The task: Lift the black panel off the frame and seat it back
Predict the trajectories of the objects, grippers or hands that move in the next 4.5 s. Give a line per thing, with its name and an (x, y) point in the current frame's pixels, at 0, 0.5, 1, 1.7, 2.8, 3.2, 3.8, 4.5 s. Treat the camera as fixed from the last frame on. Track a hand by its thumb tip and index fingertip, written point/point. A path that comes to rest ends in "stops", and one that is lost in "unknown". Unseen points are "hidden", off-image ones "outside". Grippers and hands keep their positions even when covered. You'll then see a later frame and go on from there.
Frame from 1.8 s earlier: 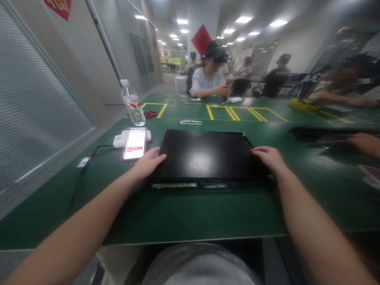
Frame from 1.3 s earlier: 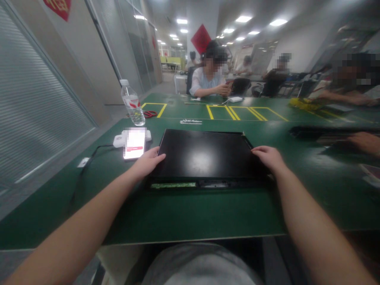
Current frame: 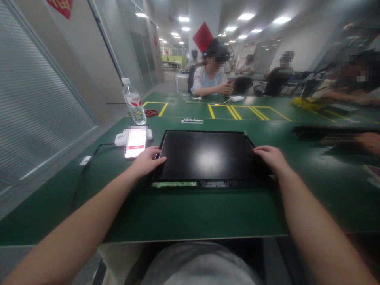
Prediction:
left hand: (168, 160)/(165, 157) (167, 160)/(165, 157) (165, 160)/(165, 157) (165, 160)/(165, 157) (165, 160)/(164, 155) (172, 173)/(170, 152) (169, 179)/(178, 161) (167, 179)/(177, 166)

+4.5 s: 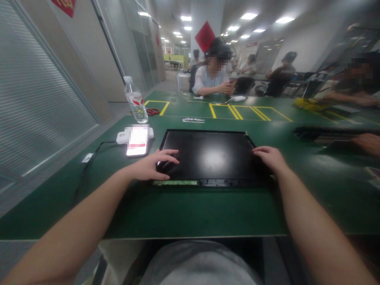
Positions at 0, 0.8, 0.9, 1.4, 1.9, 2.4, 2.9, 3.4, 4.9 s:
left hand: (167, 177)/(178, 164) (167, 177)/(172, 168) (167, 177)/(172, 168) (167, 177)/(170, 169) (168, 177)/(174, 167) (170, 178)/(178, 163) unknown

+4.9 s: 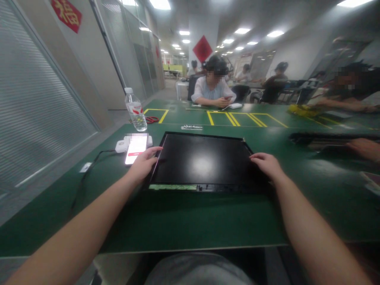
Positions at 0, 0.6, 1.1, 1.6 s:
left hand: (160, 160)/(162, 149) (163, 163)/(162, 151) (165, 159)/(163, 148) (167, 157)/(166, 146)

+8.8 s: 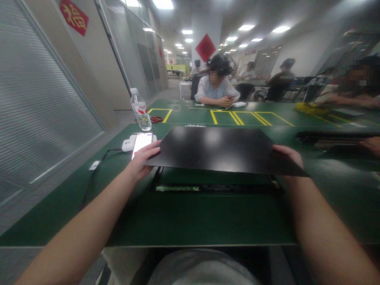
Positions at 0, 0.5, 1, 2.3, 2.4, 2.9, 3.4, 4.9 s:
black flat panel: (218, 149) (200, 146) (200, 148) (208, 155) (208, 155) (209, 156) stops
left hand: (163, 150)/(164, 143) (150, 142)/(153, 132) (157, 149)/(160, 135) (166, 158)/(165, 147) (167, 159)/(166, 147) (169, 160)/(168, 148) (170, 162)/(171, 150) (174, 160)/(171, 150)
right hand: (272, 149)/(273, 146) (258, 154)/(254, 152) (263, 150)/(260, 147) (265, 150)/(264, 151) (266, 151)/(263, 151) (265, 151)/(262, 152) (264, 153)/(262, 154) (262, 157)/(259, 157)

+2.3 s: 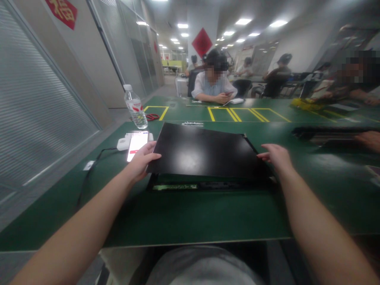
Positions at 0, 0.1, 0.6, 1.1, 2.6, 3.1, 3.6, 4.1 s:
left hand: (163, 157)/(162, 145) (163, 157)/(163, 145) (165, 158)/(164, 146) (167, 160)/(168, 149) (171, 158)/(168, 148) stops
right hand: (262, 147)/(261, 147) (263, 147)/(261, 147) (262, 147)/(260, 148) (261, 149)/(259, 150) (260, 154)/(257, 153) stops

